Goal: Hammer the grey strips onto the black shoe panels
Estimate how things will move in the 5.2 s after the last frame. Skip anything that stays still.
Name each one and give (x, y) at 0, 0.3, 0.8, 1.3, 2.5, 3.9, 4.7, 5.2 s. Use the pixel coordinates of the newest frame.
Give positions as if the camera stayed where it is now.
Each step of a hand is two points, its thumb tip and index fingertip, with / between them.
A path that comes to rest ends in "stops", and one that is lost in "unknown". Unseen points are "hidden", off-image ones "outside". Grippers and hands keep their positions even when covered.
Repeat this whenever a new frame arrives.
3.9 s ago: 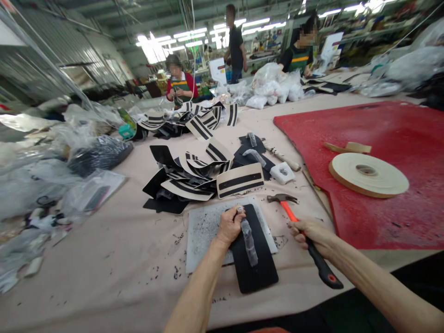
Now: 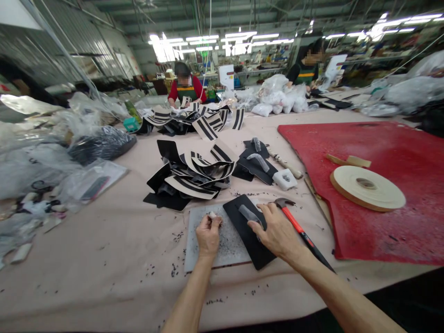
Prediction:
claw hammer with orange and black handle: (302, 233) (302, 233) (302, 233) (302, 233) (293, 196) (304, 228) stops
small punch tool with white wrapping: (212, 216) (214, 214) (233, 205) (237, 205) (241, 210) (201, 197) (233, 208) (237, 207)
black shoe panel with grey strip and striped beige back: (251, 229) (246, 242) (247, 246) (247, 245) (249, 246) hidden hidden hidden
black shoe panel with grey strip: (258, 166) (258, 166) (258, 166) (258, 166) (258, 166) (237, 228) (248, 252) (250, 253)
left hand: (218, 217)/(218, 219) (219, 213)/(218, 212) (237, 203)/(237, 204) (240, 205)/(240, 206) (243, 212)/(247, 212) (207, 196)/(206, 197) (236, 207)/(236, 207) (239, 209)/(241, 209)
right hand: (253, 221)/(256, 210) (241, 232)/(240, 222) (244, 232)/(239, 229) (242, 233)/(238, 230) (284, 198)/(288, 206) (253, 217)/(249, 215) (242, 232)/(245, 235) (243, 232)/(243, 230)

